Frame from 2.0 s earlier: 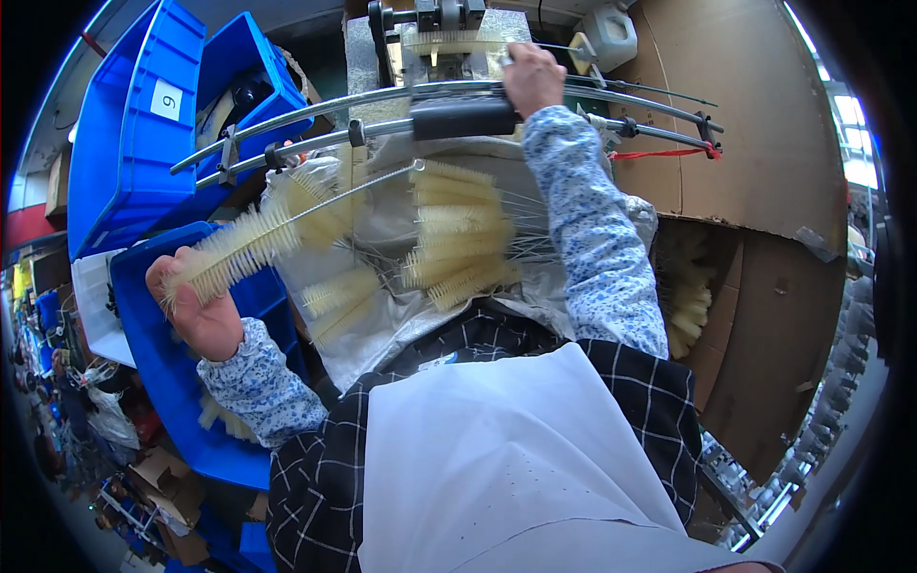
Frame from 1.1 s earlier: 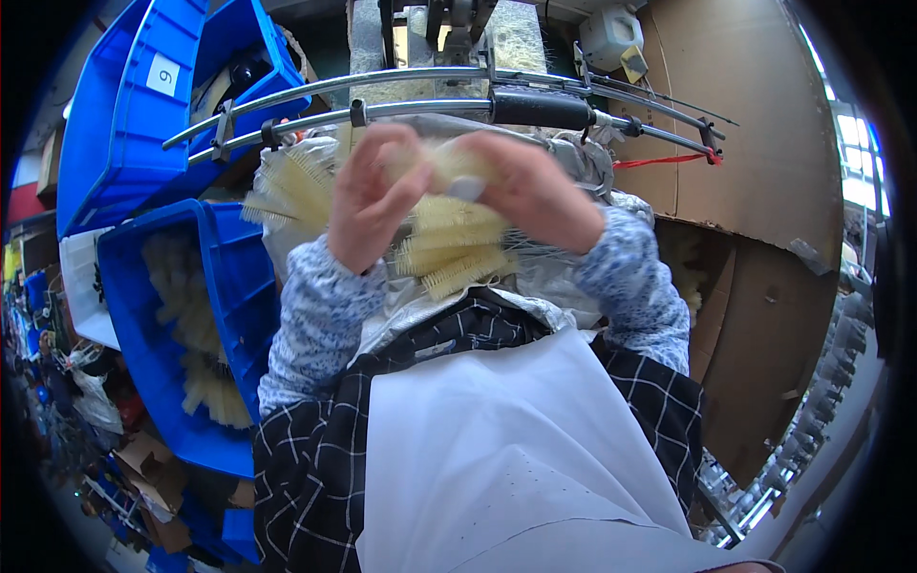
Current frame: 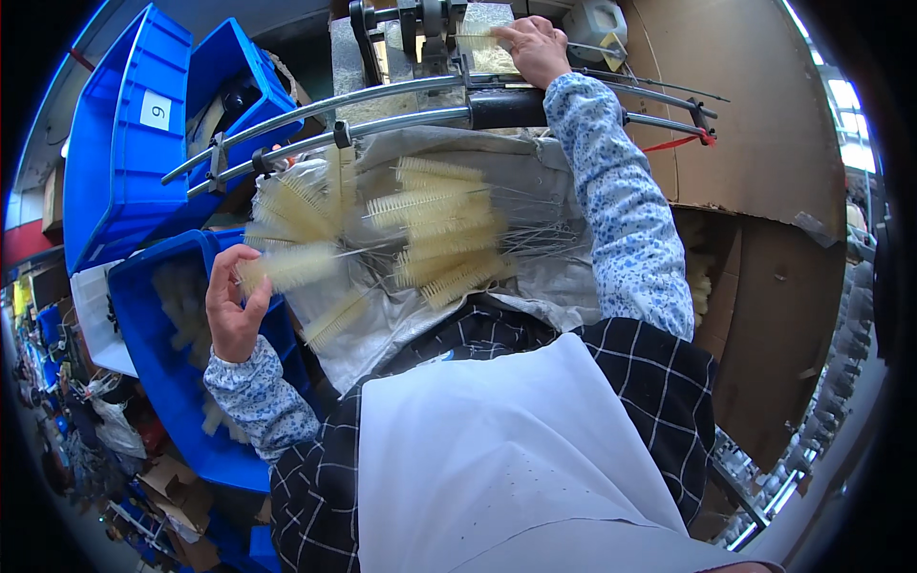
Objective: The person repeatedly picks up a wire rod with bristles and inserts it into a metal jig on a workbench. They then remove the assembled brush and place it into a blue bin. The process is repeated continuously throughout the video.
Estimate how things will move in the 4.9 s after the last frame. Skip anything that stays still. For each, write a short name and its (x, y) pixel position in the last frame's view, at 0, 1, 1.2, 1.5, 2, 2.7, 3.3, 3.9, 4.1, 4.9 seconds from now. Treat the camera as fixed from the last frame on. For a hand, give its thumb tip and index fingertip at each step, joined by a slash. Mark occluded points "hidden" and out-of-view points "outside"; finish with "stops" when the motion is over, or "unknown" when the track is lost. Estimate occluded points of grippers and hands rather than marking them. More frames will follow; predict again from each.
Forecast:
sliding jig carriage with black grip: (512, 109) (436, 115) (404, 120) (454, 115) (530, 108) (513, 110) (513, 110) (528, 109) (511, 110) (432, 115)
yellow bristle wire brush: (490, 39) (432, 44) (406, 43) (444, 39) (516, 37) (440, 186) stops
yellow bristle wire brush: (291, 268) (246, 269) (251, 262) (234, 261) (222, 256) (486, 53) (499, 46) (512, 36) (492, 36) (420, 41)
yellow bristle wire brush: (335, 319) (335, 319) (335, 319) (335, 319) (335, 319) (335, 319) (313, 306) (206, 317) (204, 324) (222, 302)
left hand: (267, 284)/(253, 255) (207, 304)/(188, 278) (209, 299)/(191, 271) (183, 307)/(166, 280) (174, 298)/(153, 269) (347, 295)/(329, 239) (303, 326)/(291, 295) (163, 357)/(140, 322) (156, 369)/(132, 325) (170, 346)/(143, 304)
right hand: (511, 44)/(495, 28) (477, 54)/(480, 43) (451, 55)/(454, 39) (498, 56)/(496, 41) (581, 44)/(573, 37) (515, 71)/(502, 55) (524, 54)/(507, 39) (557, 55)/(564, 36) (542, 54)/(546, 37) (484, 57)/(481, 45)

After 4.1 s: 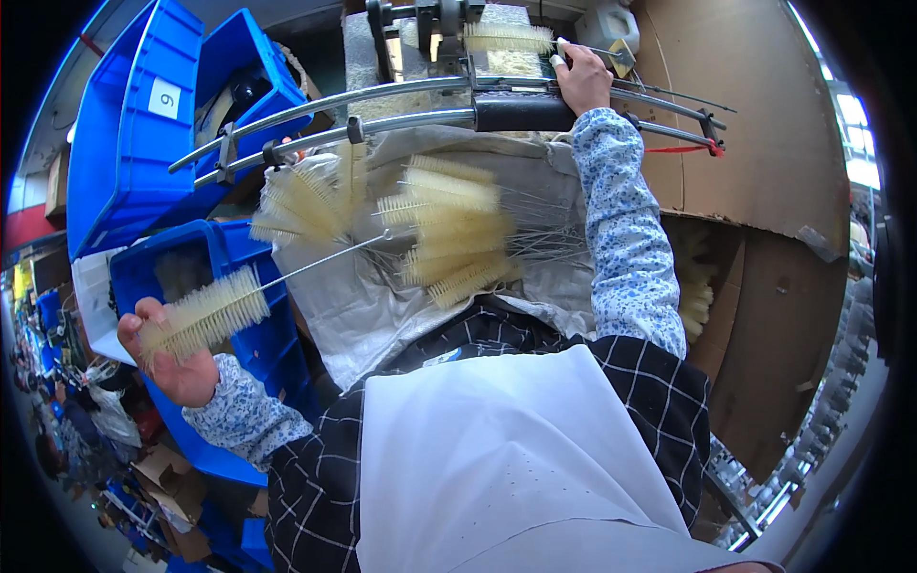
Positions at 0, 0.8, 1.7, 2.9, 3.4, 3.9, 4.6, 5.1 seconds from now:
sliding jig carriage with black grip: (523, 113) (444, 115) hidden (528, 111) (528, 111) (490, 111) (468, 114) (535, 114)
yellow bristle wire brush: (509, 39) (437, 40) (468, 171) hidden hidden hidden hidden hidden
yellow bristle wire brush: (208, 317) (230, 293) (492, 118) (506, 50) (514, 39) (481, 37) (458, 38) (526, 42)
yellow bristle wire brush: hidden hidden hidden (289, 224) (304, 219) (207, 277) (204, 234) (277, 205)
left hand: (157, 361)/(134, 315) (173, 338)/(146, 294) (461, 130)/(444, 92) (436, 250)/(429, 183) (293, 217)/(280, 204) (169, 292)/(152, 277) (152, 278)/(132, 264) (199, 225)/(177, 201)
right hand: (556, 59)/(560, 42) (498, 59)/(495, 47) (548, 122)/(530, 100) (531, 54)/(522, 42) (551, 57)/(562, 31) (531, 56)/(534, 41) (515, 58)/(513, 44) (599, 55)/(593, 46)

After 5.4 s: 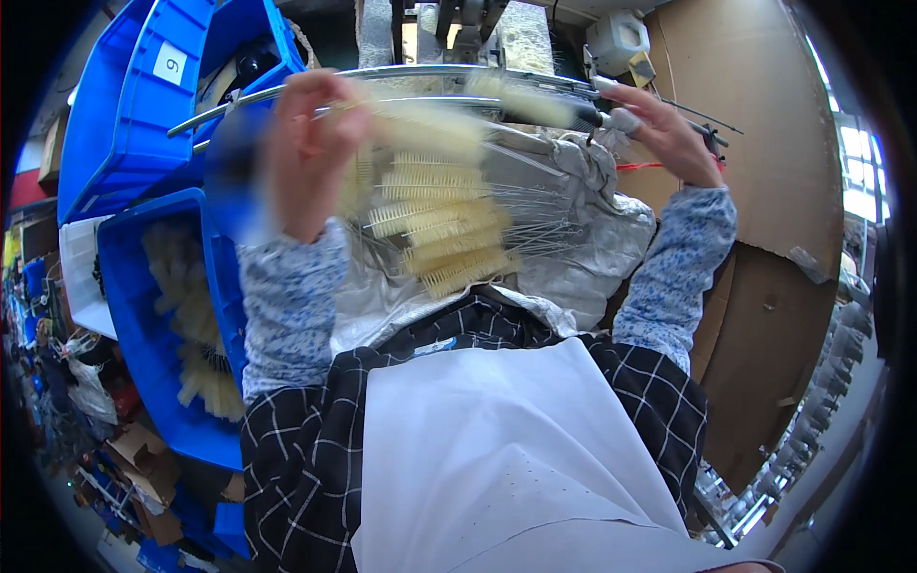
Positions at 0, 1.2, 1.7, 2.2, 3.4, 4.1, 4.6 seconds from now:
sliding jig carriage with black grip: (552, 110) (552, 110) (550, 108) (472, 100) (549, 108) stops
yellow bristle wire brush: (527, 100) (422, 203) stops
yellow bristle wire brush: (415, 129) (526, 40) (536, 38) (469, 30) (577, 51) (465, 140) (465, 140)
yellow bristle wire brush: hidden (318, 201) (197, 218) (190, 225) (321, 147) (534, 47) (527, 41)
left hand: (357, 114)/(341, 88) (301, 193)/(291, 161) (145, 241)/(129, 210) (129, 252)/(112, 219) (253, 135)/(253, 108) (355, 167)/(334, 132) (377, 163)/(358, 132)
right hand: (613, 113)/(601, 90) (554, 49)/(538, 33) (580, 64)/(591, 45) (518, 50)/(523, 42) (637, 78)/(628, 68) (557, 59)/(548, 46) (554, 51)/(538, 36)

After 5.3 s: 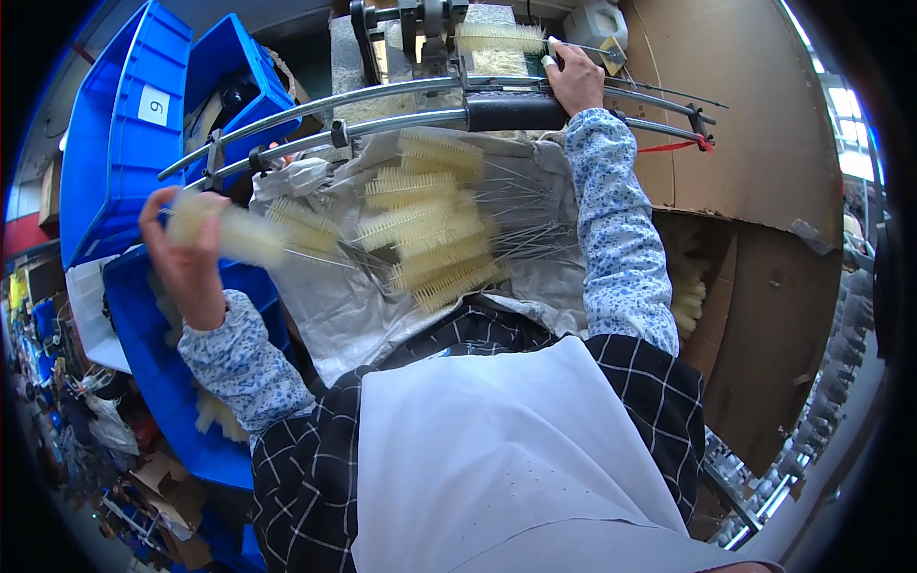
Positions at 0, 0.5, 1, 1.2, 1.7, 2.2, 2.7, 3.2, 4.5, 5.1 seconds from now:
sliding jig carriage with black grip: (516, 112) (400, 121) (494, 111) (510, 109) (510, 109) (510, 109) (510, 109) (516, 110) (476, 113) (508, 111)
yellow bristle wire brush: (500, 37) (401, 44) (486, 36) (508, 39) (437, 174) (418, 189) stops
yellow bristle wire brush: (229, 231) (166, 278) (181, 259) (219, 224) (431, 144) (498, 51) (492, 44) (498, 38) (466, 39) (522, 44)
yellow bristle wire brush: (301, 233) (301, 233) (301, 233) (301, 233) (300, 242) (300, 247) (296, 260) (216, 260) (182, 257) (304, 165)
left hand: (206, 218)/(175, 191) (123, 286)/(98, 268) (135, 277)/(101, 266) (173, 238)/(136, 217) (402, 142)/(372, 119) (287, 239)/(264, 224) (275, 256)/(261, 235) (182, 277)/(162, 256) (135, 295)/(113, 278) (256, 157)/(246, 130)
right hand: (543, 57)/(549, 39) (454, 60)/(459, 44) (536, 57)/(536, 40) (570, 42)/(570, 31) (528, 128)/(510, 115) (524, 59)/(518, 47) (521, 53)/(508, 39) (547, 58)/(554, 34) (522, 58)/(521, 41) (594, 77)/(581, 64)

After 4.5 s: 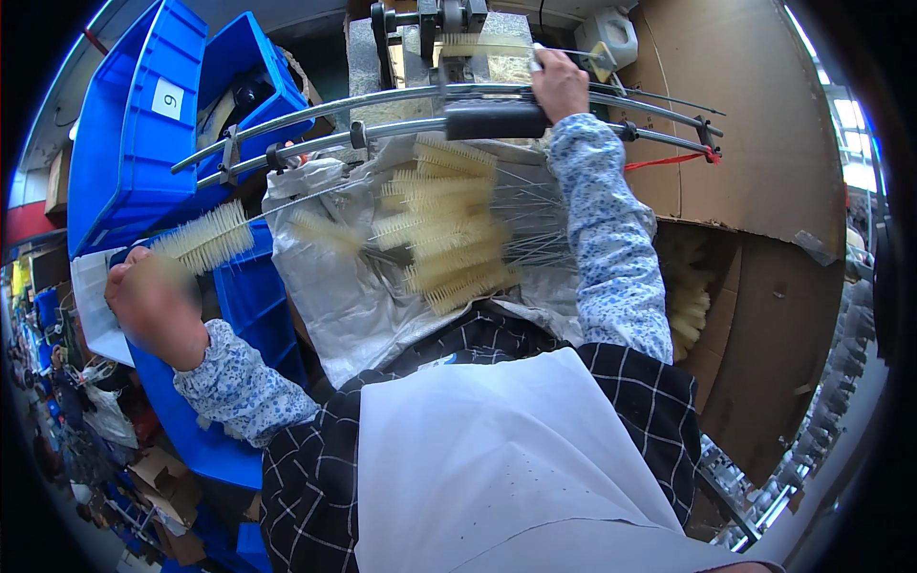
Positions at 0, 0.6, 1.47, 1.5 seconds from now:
sliding jig carriage with black grip: (496, 120) (528, 120) stops
yellow bristle wire brush: (487, 47) (543, 55) (446, 165) (446, 165)
yellow bristle wire brush: (198, 244) (334, 157) (508, 54) (508, 55)
left hand: (147, 278)/(125, 259) (279, 149)/(270, 122) (311, 228)/(301, 208) (309, 228)/(300, 207)
right hand: (542, 68)/(542, 52) (612, 90)/(600, 77) (536, 69)/(524, 53) (536, 69)/(525, 53)

